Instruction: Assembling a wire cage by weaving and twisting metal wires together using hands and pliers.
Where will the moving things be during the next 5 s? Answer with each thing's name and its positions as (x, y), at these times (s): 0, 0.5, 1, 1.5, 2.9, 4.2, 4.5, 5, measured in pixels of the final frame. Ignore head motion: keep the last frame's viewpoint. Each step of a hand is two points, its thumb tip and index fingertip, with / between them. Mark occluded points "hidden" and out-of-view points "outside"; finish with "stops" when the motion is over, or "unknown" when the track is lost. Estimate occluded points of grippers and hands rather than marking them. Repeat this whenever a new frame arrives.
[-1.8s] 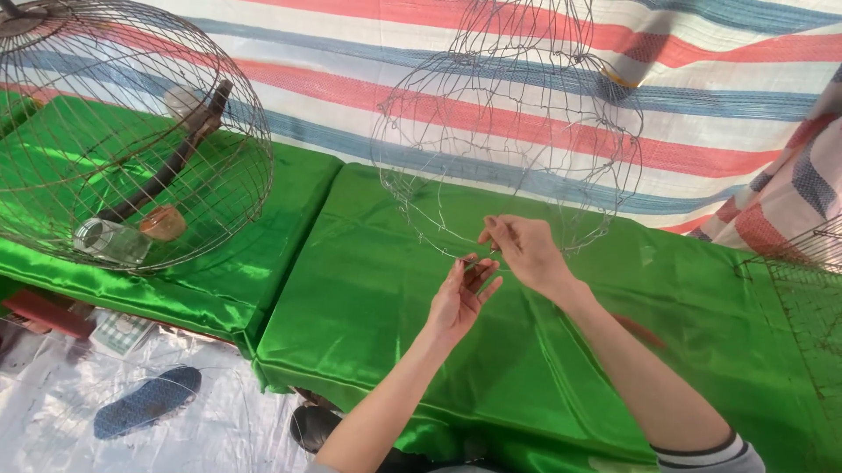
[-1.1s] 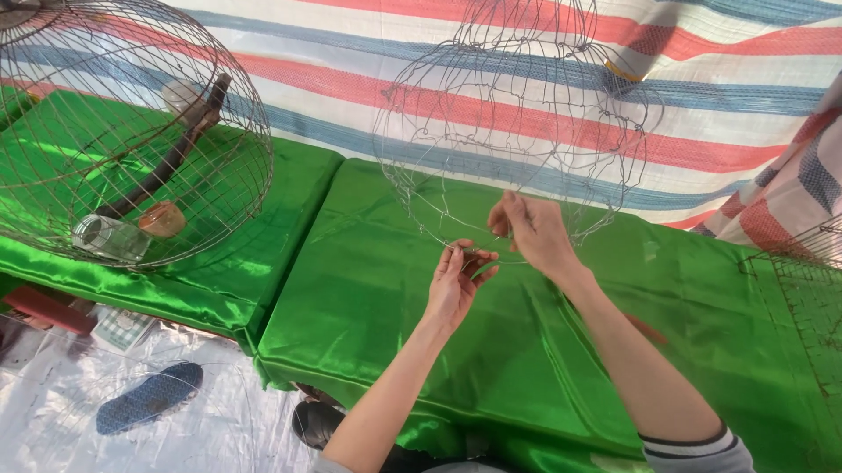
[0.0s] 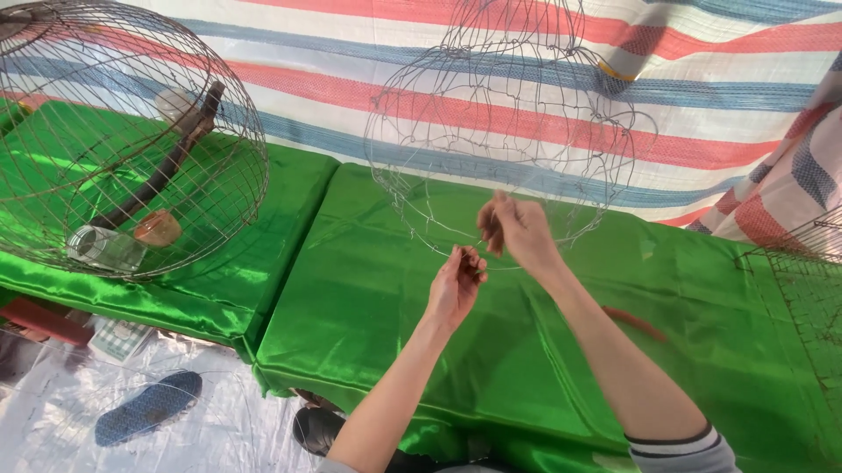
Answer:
unfinished silver wire cage: (501, 137) (497, 137) (506, 138) (503, 136) (513, 139) (515, 145) (514, 148) (521, 152)
long thin wire strand: (482, 242) (468, 248) (477, 258) (475, 243) (468, 225) (492, 210) (491, 213) (497, 230)
left hand: (455, 249)/(470, 255) (448, 252)/(461, 275) (434, 254)/(436, 254) (456, 233)/(469, 247) (463, 249)/(477, 256) (467, 259)/(483, 269) (469, 268)/(484, 275) (476, 280)/(489, 283)
right hand: (499, 191)/(480, 228) (471, 215)/(465, 241) (490, 219)/(485, 241) (480, 223)/(482, 235) (466, 199)/(445, 166) (503, 162)/(491, 165) (500, 165)/(487, 178) (505, 182)/(492, 191)

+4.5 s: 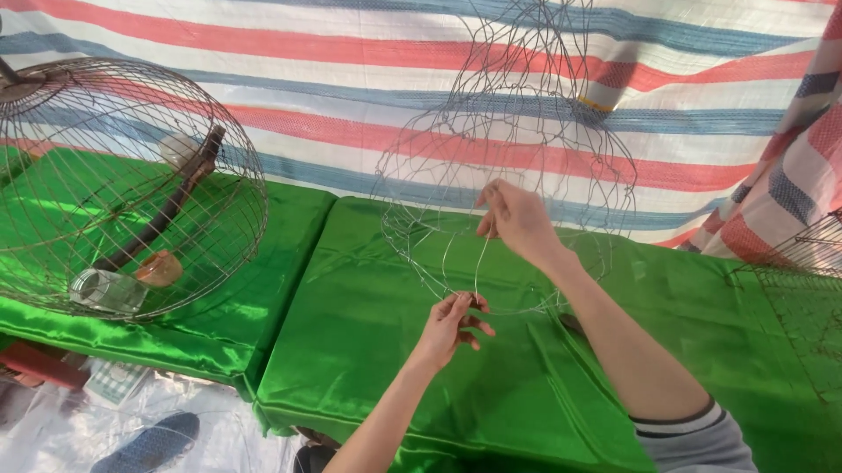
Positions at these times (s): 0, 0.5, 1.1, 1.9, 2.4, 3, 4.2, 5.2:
unfinished silver wire cage: (504, 180) (511, 184) (512, 189) (507, 168) (511, 171) (513, 171) (512, 191) (512, 199)
long thin wire strand: (485, 242) (492, 258) (491, 264) (503, 217) (506, 216) (505, 217) (504, 241) (508, 263)
left hand: (468, 295)/(482, 302) (475, 307)/(488, 310) (435, 329)/(442, 323) (464, 298)/(474, 282) (465, 292)/(473, 289) (458, 283)/(465, 299) (503, 281)/(497, 264) (500, 288)/(501, 285)
right hand: (491, 197)/(479, 209) (497, 212)/(485, 221) (494, 210)/(482, 222) (506, 151)/(496, 176) (507, 149)/(497, 175) (509, 154)/(494, 178) (506, 232)/(494, 224) (548, 279)/(529, 269)

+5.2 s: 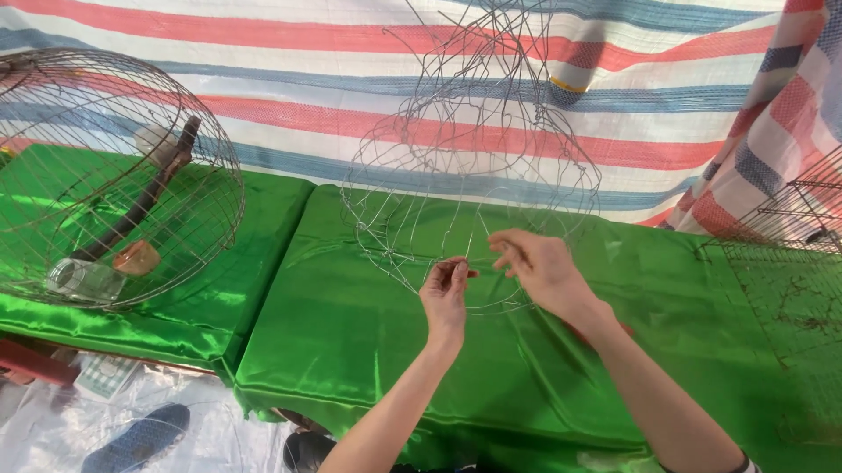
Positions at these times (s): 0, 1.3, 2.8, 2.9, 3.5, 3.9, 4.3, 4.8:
long thin wire strand: (471, 239) (490, 248) (465, 238) (459, 235) (441, 249) (444, 270) (445, 275) (449, 275)
left hand: (465, 264)/(466, 261) (462, 262)/(464, 259) (435, 243)/(435, 238) (435, 239)/(431, 235) (440, 289)/(432, 257) (445, 315)/(432, 274) (444, 312)/(441, 278) (449, 318)/(452, 287)
right hand: (508, 252)/(490, 244) (523, 253)/(519, 247) (495, 238)/(484, 238) (476, 241)/(467, 236) (443, 234)/(445, 254) (446, 255)/(445, 278) (443, 252)/(442, 271) (446, 252)/(445, 271)

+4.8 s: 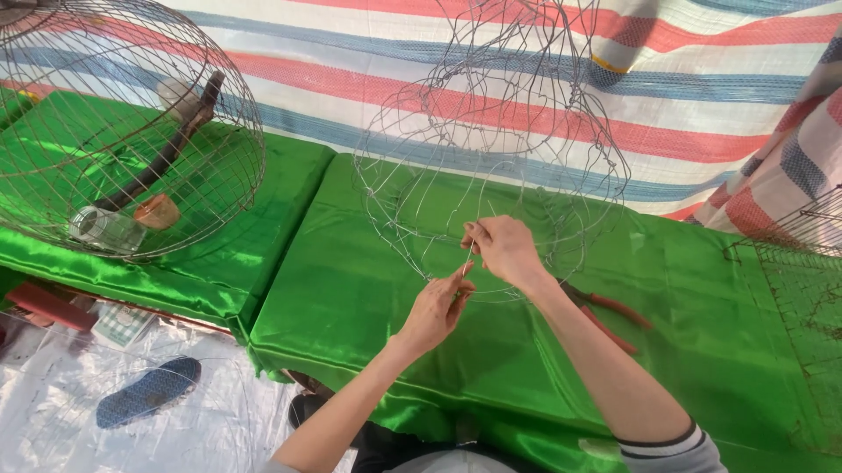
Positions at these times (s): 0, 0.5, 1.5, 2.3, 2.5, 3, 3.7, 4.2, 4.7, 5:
long thin wire strand: (470, 252) (470, 256) (471, 258) (446, 236) (449, 240) (477, 254) (475, 246) (498, 248) (505, 247) (494, 252)
left hand: (465, 295)/(471, 264) (459, 297)/(478, 278) (469, 284)/(485, 273) (418, 240)/(424, 233) (409, 265)/(411, 264) (426, 286)/(438, 282) (477, 260)/(482, 257) (475, 252)/(477, 261) (477, 254)/(484, 269) (479, 251)/(482, 270)
right hand: (469, 228)/(465, 248) (470, 232)/(467, 250) (468, 231)/(470, 252) (476, 237)/(476, 248) (477, 238)/(476, 246) (480, 236)/(478, 246) (479, 230)/(472, 243) (523, 244)/(515, 239) (526, 229)/(536, 213) (496, 262)/(506, 211)

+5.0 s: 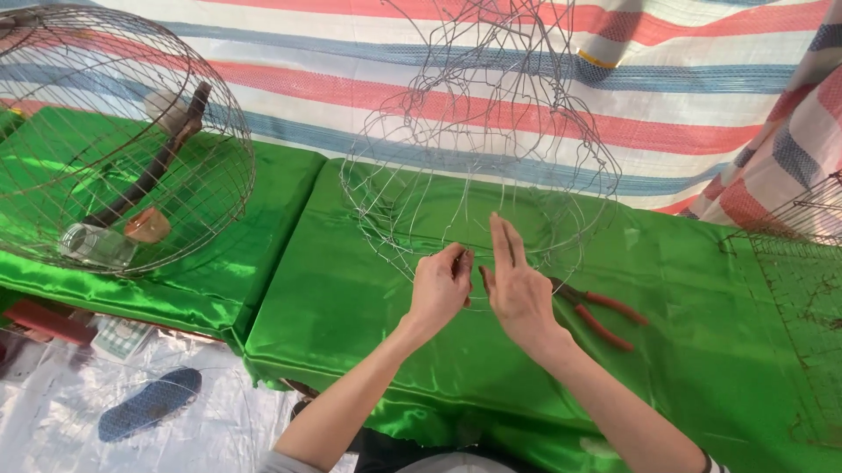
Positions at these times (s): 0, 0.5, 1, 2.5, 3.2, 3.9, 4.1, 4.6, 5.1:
long thin wire strand: (484, 256) (477, 257) (486, 260) (492, 253) (480, 327) (481, 295) (464, 189) (428, 102) (450, 112)
left hand: (469, 256)/(473, 274) (469, 260)/(474, 278) (474, 256)/(482, 274) (473, 233)/(483, 254) (479, 234)/(487, 253) (473, 263)/(488, 275) (476, 264)/(486, 273) (498, 270)/(484, 261) (481, 273)/(487, 269)
right hand: (487, 266)/(494, 215) (491, 276)/(489, 226) (497, 292)/(492, 257) (487, 278)/(483, 276) (474, 378)/(462, 376) (476, 299)/(543, 379) (473, 168)/(464, 212) (439, 106)/(425, 98) (459, 100)/(441, 116)

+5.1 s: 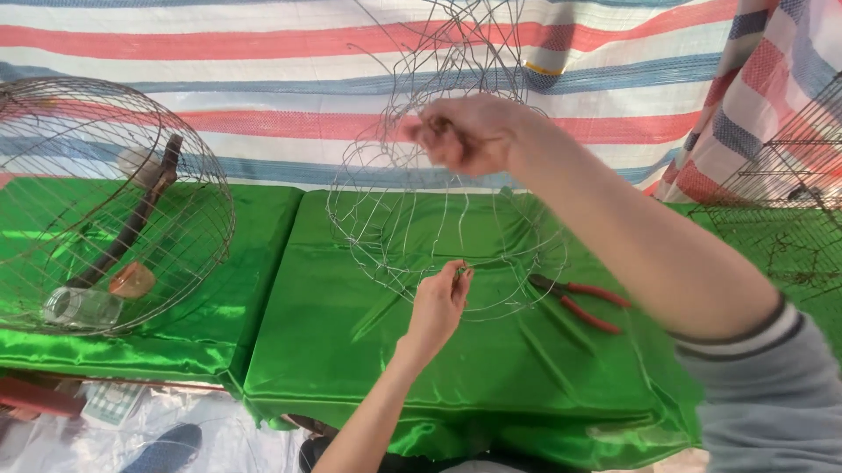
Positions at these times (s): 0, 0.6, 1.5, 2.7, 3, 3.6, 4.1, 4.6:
unfinished silver wire cage: (453, 184) (467, 180) (469, 179) (458, 152) stops
long thin wire strand: (410, 131) (494, 136) (514, 118) (544, 43) (546, 39) (549, 43) (551, 47) (542, 49)
left hand: (464, 276)/(469, 273) (473, 325)/(472, 306) (474, 312)/(469, 325) (448, 281)/(456, 259) (430, 277)/(431, 264) (379, 244)/(404, 236) (378, 234)/(393, 240) (377, 237)/(393, 245)
right hand: (417, 119)/(403, 136) (497, 128)/(513, 162) (549, 108)/(532, 103) (568, 4)/(568, 19) (586, 5)/(571, 18) unknown

